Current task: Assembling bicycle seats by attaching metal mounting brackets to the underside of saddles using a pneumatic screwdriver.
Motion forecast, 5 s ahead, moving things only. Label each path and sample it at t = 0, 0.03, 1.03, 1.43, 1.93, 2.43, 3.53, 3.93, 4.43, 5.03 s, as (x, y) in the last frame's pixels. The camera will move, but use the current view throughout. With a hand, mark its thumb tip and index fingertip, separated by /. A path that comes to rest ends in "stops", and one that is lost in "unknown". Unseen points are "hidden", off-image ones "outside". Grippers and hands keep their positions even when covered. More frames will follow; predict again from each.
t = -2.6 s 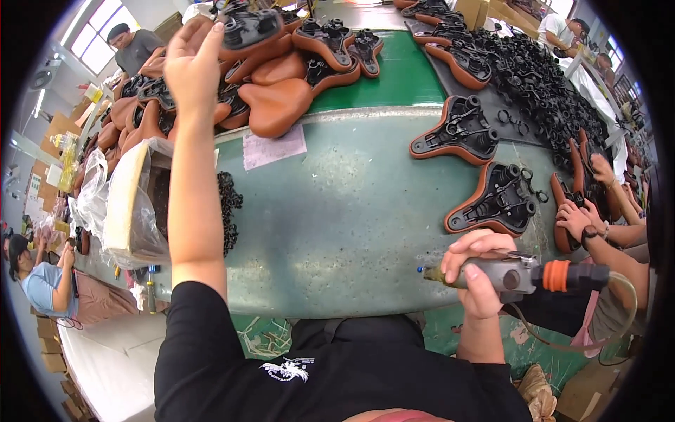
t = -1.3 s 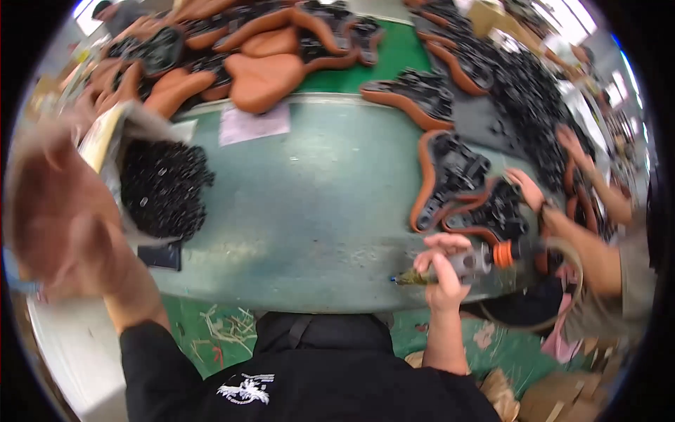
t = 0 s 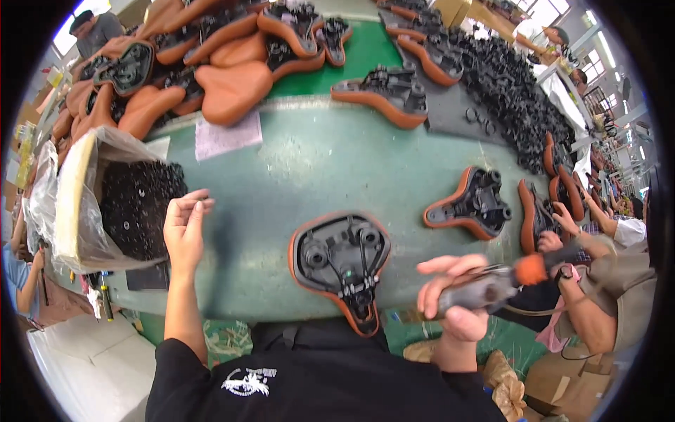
pneumatic screwdriver: (490, 287) (491, 296) (465, 342) (451, 317) (386, 303) (343, 281) (461, 331) (468, 340) (494, 311) (427, 268)
brown bicycle saddle: (342, 262) (342, 262) (342, 262) (344, 258) (340, 248) (338, 264) (337, 263) (337, 263) (351, 271) (341, 282)
left hand: (201, 205)/(201, 207) (211, 214)/(213, 216) (316, 284)/(315, 264) (318, 261)/(304, 229) (323, 259)/(313, 239) (329, 257)/(313, 237) (345, 291)/(353, 279) (359, 291)/(372, 288) (347, 250)/(372, 222) (355, 259)/(357, 237)
right hand: (445, 314)/(449, 273) (449, 318)/(459, 276) (407, 358)/(434, 336) (399, 319)/(421, 295) (332, 291)/(332, 272) (296, 274)/(293, 263) (448, 342)/(460, 310) (443, 368)/(468, 317) (438, 294)/(464, 275) (367, 250)/(374, 244)

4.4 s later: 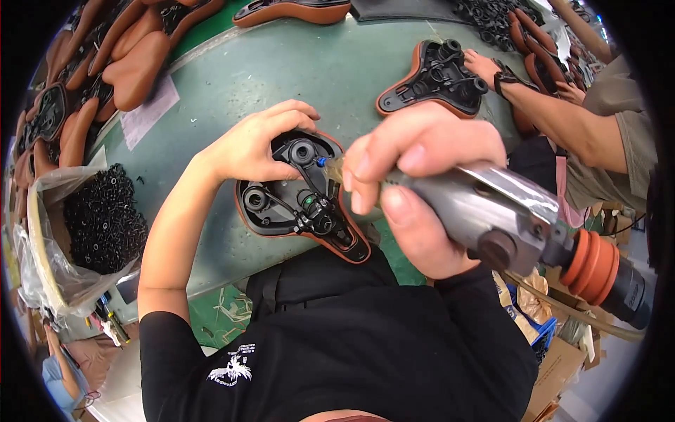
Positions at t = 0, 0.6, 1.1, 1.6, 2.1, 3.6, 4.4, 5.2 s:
pneumatic screwdriver: (490, 216) (372, 164) (511, 191) (349, 28) outside (328, 153) (378, 275) (284, 229)
brown bicycle saddle: (299, 195) (288, 213) (199, 155) hidden hidden hidden hidden hidden
brown bicycle saddle: (295, 9) (295, 9) (295, 9) (295, 9) (291, 1) (253, 174) (244, 183) (261, 170)
left hand: (293, 173)/(310, 131) (307, 180)/(300, 154) (214, 130)/(206, 102) (116, 145)/(107, 136) (136, 189)/(123, 186) (148, 210)/(143, 206) (237, 249)/(246, 229) (240, 192)/(207, 170)
right hand: (384, 200)/(415, 158) (290, 165)/(285, 154) (418, 181)/(433, 134) (306, 42)/(313, 34) (257, 6)/(263, 1) (322, 187)/(311, 172) (380, 346)/(372, 263) (263, 259)/(232, 209)

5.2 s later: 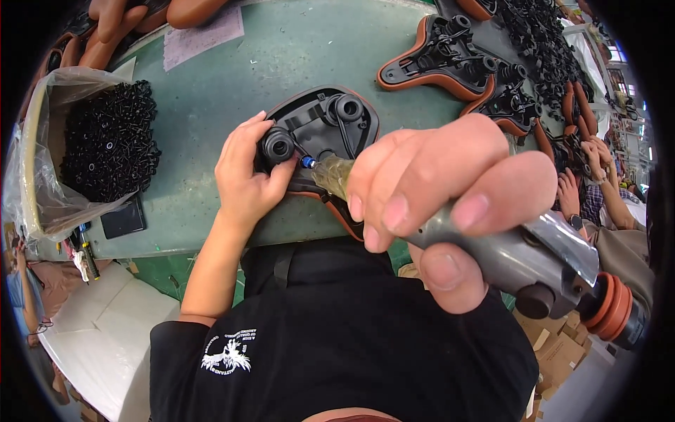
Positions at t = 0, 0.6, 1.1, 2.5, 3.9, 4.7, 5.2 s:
pneumatic screwdriver: (506, 253) (451, 205) (325, 177) (566, 280) (566, 243) (442, 66) (429, 201)
brown bicycle saddle: (322, 142) (322, 144) (317, 144) (361, 152) (291, 121) hidden hidden
brown bicycle saddle: (441, 58) (441, 58) (441, 58) (441, 58) (441, 58) (441, 58) (350, 152)
left hand: (291, 157)/(267, 121) (301, 145)/(285, 129) (308, 145)/(286, 128) (357, 219)/(369, 199) (277, 93)/(282, 58) (160, 157)/(153, 152) (165, 137)/(162, 129)
right hand: (417, 262)/(477, 220) (360, 206)/(375, 146) (252, 167)/(252, 158) (514, 307)/(559, 274) (515, 212)/(541, 182) (413, 59)/(420, 58) (408, 231)/(406, 210)

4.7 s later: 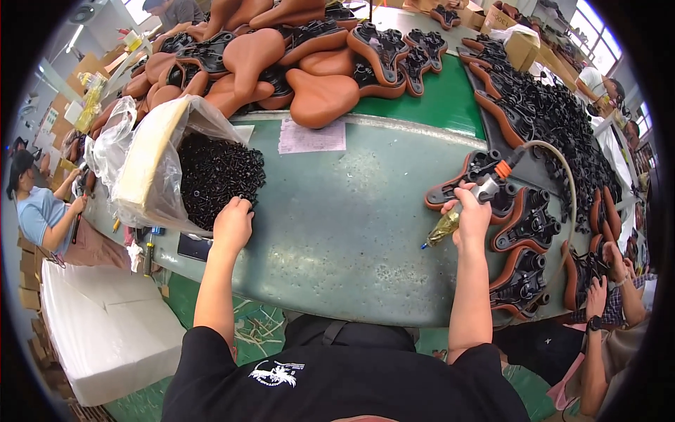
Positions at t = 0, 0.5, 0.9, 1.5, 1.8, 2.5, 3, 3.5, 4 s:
pneumatic screwdriver: (477, 195) (453, 298) (505, 315) (509, 318) (503, 310) (425, 277) (430, 276) (506, 297) (541, 312)
brown bicycle saddle: (472, 186) (403, 256) (418, 250) (418, 250) (418, 250) (401, 247) (401, 262) stops
left hand: (249, 216)/(245, 209) (262, 203)/(262, 195) (374, 289)/(385, 280) (384, 286)/(398, 283) (393, 266)/(384, 210) (396, 252)/(395, 231) (383, 274)/(381, 243) (259, 203)/(254, 203) (243, 203)/(240, 202)
right hand: (457, 190)/(462, 189) (433, 319)/(435, 303) (487, 334)/(508, 304) (470, 336)/(497, 310) (473, 323)/(501, 294) (381, 259)/(387, 245) (392, 282)/(396, 259) (480, 308)/(505, 284) (498, 312)/(519, 293)

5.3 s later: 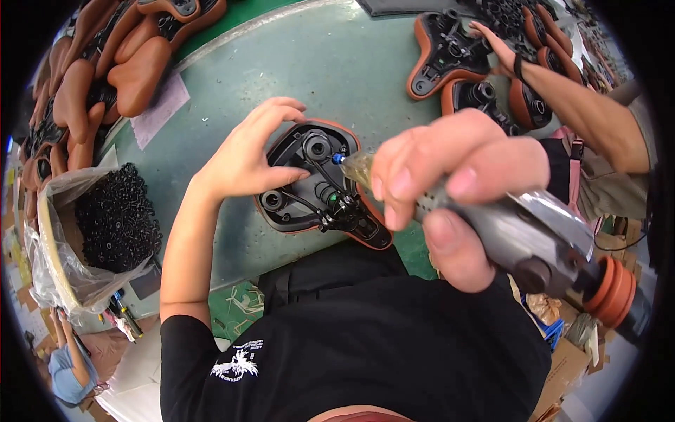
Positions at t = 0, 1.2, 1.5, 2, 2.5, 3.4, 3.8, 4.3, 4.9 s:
pneumatic screwdriver: (512, 237) (359, 136) (354, 144) (346, 141) (507, 222) (379, 255) (371, 223) (461, 212) (428, 111)
brown bicycle saddle: (314, 181) (329, 216) (330, 226) (321, 218) (328, 211) (323, 216) (326, 215) (330, 215) (59, 58)
left hand: (296, 171)/(300, 117) (322, 196)/(314, 172) (328, 199)/(318, 175) (324, 202)/(322, 164) (321, 195)/(315, 165) (330, 196)/(318, 165) (331, 193)/(317, 164) (326, 200)/(322, 162) (65, 98)/(58, 101)
right hand: (426, 226)/(461, 187) (337, 180)/(348, 151) (335, 184)/(338, 159) (324, 180)/(342, 156) (437, 205)/(466, 156) (322, 232)/(313, 207) (311, 214)/(309, 195) (359, 189)/(375, 158) (380, 118)/(394, 101)

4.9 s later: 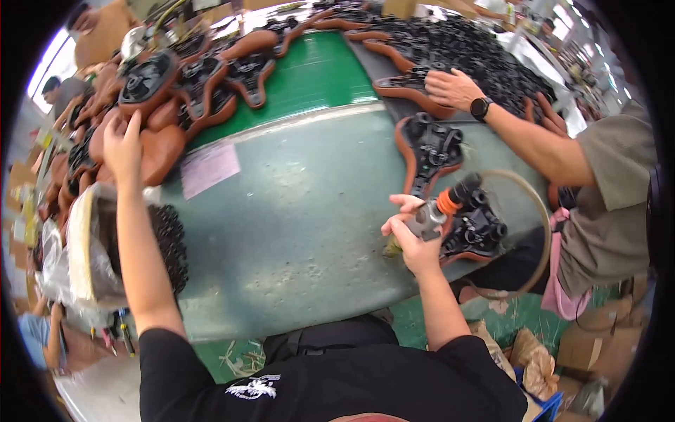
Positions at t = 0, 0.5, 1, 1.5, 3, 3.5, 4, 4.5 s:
pneumatic screwdriver: (430, 218) (430, 167) (374, 276) (416, 321) (302, 259) (374, 277) (442, 313) (456, 281)
brown bicycle saddle: (148, 79) (204, 78) hidden hidden hidden hidden hidden hidden
brown bicycle saddle: (430, 150) (433, 146) (335, 236) (323, 249) (326, 257) (327, 260) (327, 260) (333, 260)
left hand: (140, 118)/(130, 115) (184, 254)/(180, 250) (213, 250)/(215, 252) (311, 301)/(320, 288) (318, 251)/(301, 235) (197, 242)/(192, 240) (321, 286)/(335, 276) (325, 252)/(330, 212)
right hand: (393, 222)/(405, 210) (402, 172)/(410, 169) (355, 301)/(359, 289) (396, 343)/(409, 307) (275, 259)/(273, 247) (356, 289)/(364, 257) (422, 341)/(441, 311) (410, 290)/(425, 258)

